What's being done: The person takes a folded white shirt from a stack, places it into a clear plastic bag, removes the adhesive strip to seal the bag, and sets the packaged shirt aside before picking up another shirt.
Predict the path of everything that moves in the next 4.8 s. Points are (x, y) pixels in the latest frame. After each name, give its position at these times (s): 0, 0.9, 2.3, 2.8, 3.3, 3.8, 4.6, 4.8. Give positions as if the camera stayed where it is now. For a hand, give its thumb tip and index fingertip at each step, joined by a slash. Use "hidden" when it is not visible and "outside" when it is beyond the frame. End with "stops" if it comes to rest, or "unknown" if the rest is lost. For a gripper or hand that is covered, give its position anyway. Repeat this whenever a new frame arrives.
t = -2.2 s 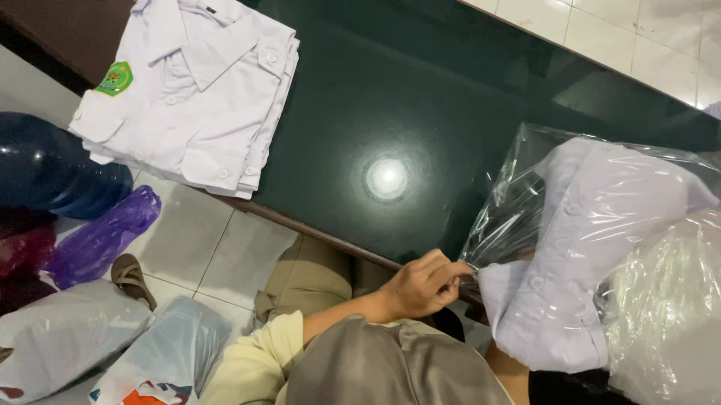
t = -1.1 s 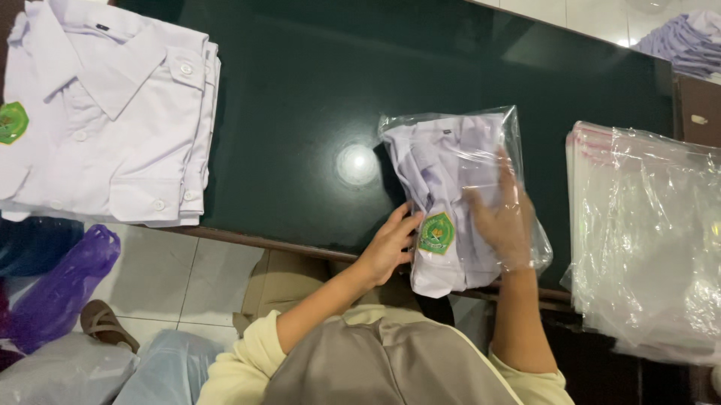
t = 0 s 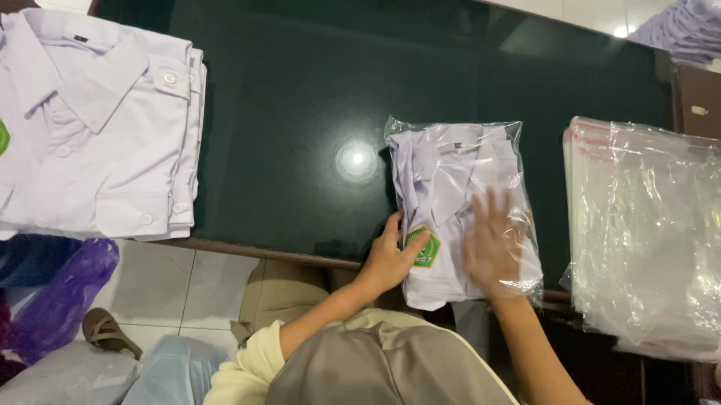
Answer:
folded white shirt: (460, 211) (461, 194) (444, 205) (421, 135) (396, 139) (401, 132) stops
clear plastic bag: (464, 209) (459, 192) (448, 211) (421, 138) (395, 145) (400, 139) stops
left hand: (430, 238)/(407, 219) (430, 247)/(396, 213) (458, 287)/(438, 249) (423, 250)/(397, 181) (360, 220)/(367, 200) (349, 217)/(366, 191) (379, 212)/(368, 185) (378, 213)/(369, 186)
right hand: (464, 236)/(472, 199) (398, 175)/(396, 144) (447, 259)/(453, 230) (480, 210)/(443, 197) (453, 227)/(494, 200) (462, 219)/(491, 197) (464, 226)/(490, 205) (460, 226)/(476, 218)

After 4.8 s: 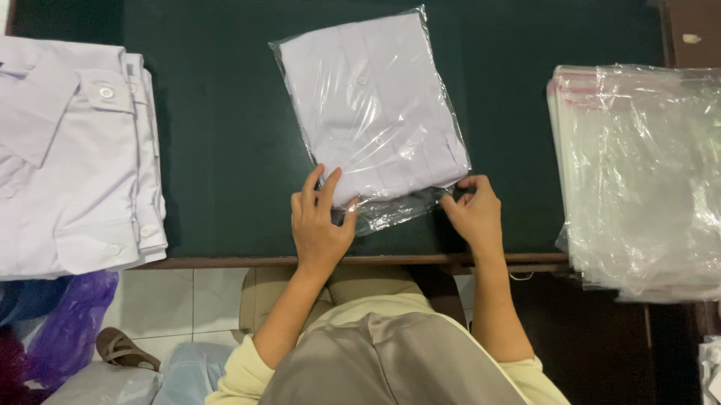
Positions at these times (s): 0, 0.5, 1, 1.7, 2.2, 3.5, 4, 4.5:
folded white shirt: (372, 107) (374, 109) (377, 114) (383, 119) (380, 105) (375, 140) stops
clear plastic bag: (373, 116) (375, 117) (378, 122) (385, 128) (380, 114) (375, 140) stops
left hand: (356, 205)/(341, 178) (357, 206)/(343, 180) (352, 208)/(344, 183) (341, 220)/(324, 192) (326, 196)/(322, 171) (324, 233)/(321, 233) (323, 223)/(317, 225) (411, 233)/(425, 203)
right hand: (447, 203)/(463, 192) (462, 206)/(462, 210) (480, 206)/(480, 210) (477, 208)/(494, 175) (451, 185)/(448, 187) (468, 216)/(469, 218) (461, 211)/(463, 207) (459, 206)/(455, 203)

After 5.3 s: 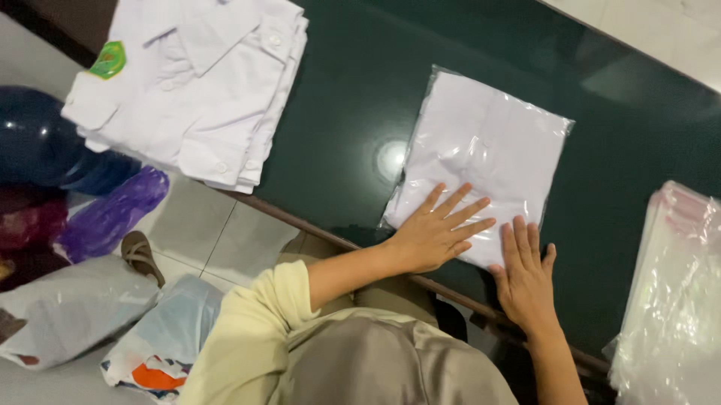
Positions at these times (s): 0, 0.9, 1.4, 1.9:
folded white shirt: (479, 166) (474, 195) (475, 223) (708, 161)
clear plastic bag: (479, 166) (474, 195) (475, 223) (711, 160)
left hand: (472, 249)/(496, 227) (408, 284)/(437, 255) (405, 296)/(431, 276) (508, 296)/(520, 284)
right hand: (491, 271)/(506, 233) (498, 302)/(491, 274) (512, 321)/(485, 307) outside

